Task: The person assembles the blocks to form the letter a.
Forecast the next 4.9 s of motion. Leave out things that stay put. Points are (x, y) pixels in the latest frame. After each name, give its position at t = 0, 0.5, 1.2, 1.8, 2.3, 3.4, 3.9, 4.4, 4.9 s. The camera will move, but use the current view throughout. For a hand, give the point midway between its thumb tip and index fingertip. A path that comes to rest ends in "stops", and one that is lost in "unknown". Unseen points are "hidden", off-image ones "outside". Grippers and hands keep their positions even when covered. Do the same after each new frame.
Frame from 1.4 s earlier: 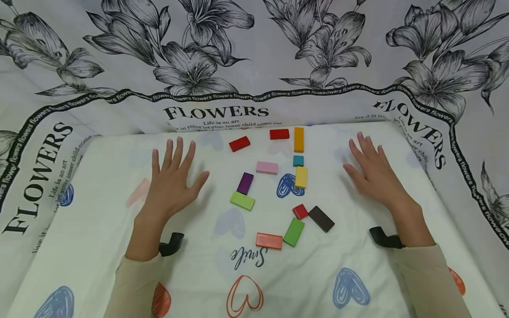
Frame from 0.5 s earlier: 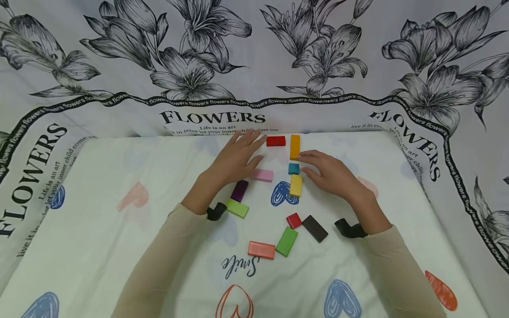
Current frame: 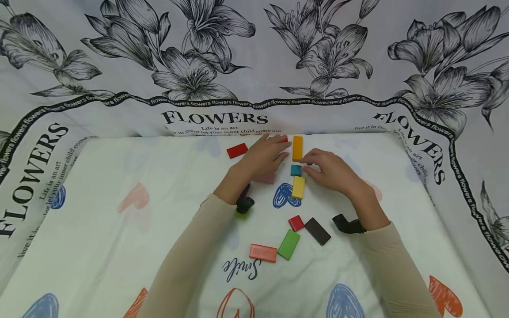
left hand: (283, 150) (291, 154) (290, 157) (290, 160) (289, 161) (277, 146) (257, 152) (269, 148) (273, 144)

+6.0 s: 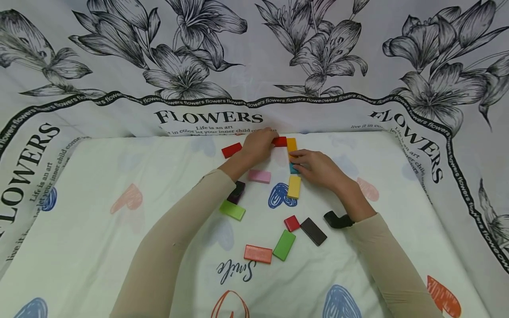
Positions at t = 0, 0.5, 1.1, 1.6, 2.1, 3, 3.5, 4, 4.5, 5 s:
red rectangular block: (231, 150) (231, 150) (231, 150) (234, 150) (233, 150) (241, 148) (252, 145) (256, 144) stops
left hand: (271, 142) (263, 139) (227, 145) (223, 151) (220, 153) (230, 150) (241, 146) (245, 145) stops

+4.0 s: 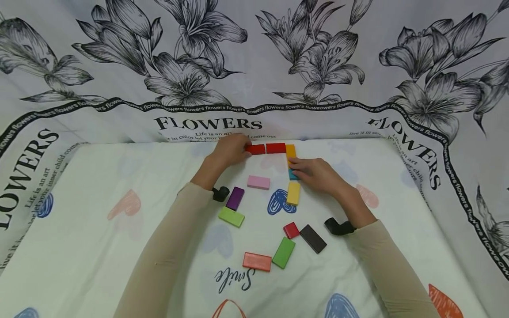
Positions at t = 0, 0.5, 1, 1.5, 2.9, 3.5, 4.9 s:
left hand: (245, 151) (246, 151) (246, 152) (245, 152) (276, 184) (284, 190) (290, 197)

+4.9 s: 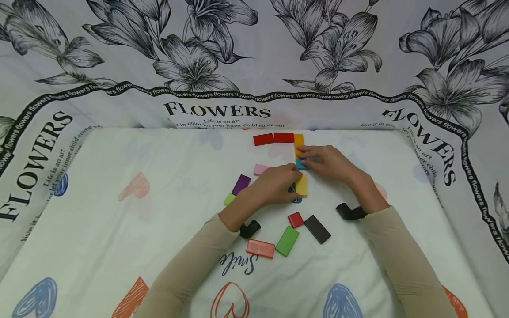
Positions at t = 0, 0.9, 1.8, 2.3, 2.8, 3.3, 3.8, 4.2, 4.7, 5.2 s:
left hand: (296, 189) (295, 190) (296, 187) (297, 186) (283, 174) (261, 171) (257, 171) stops

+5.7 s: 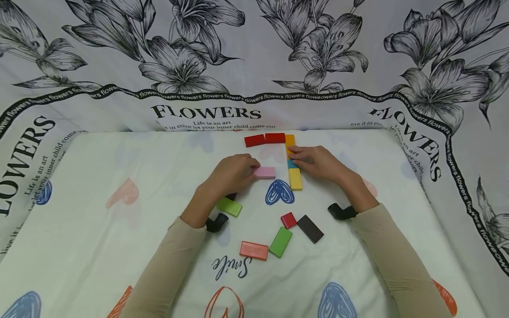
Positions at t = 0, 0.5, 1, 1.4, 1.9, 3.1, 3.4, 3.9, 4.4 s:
pink block: (265, 172) (274, 165) stops
left hand: (253, 173) (263, 166) (267, 167) (268, 166) (268, 166) (242, 170) (232, 178) (225, 191) (224, 198)

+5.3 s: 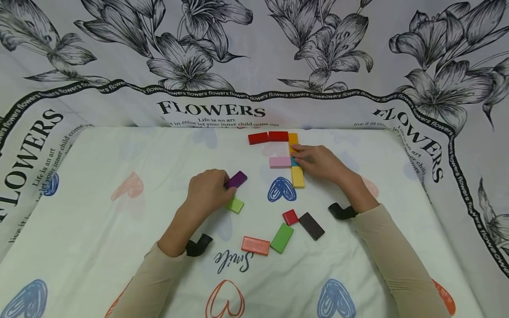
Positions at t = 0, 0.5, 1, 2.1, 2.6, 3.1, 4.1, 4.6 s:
purple block: (236, 180) (247, 170) (256, 169) stops
left hand: (224, 188) (236, 177) (246, 176) (248, 173) (248, 172) (244, 169) (217, 199) (216, 203)

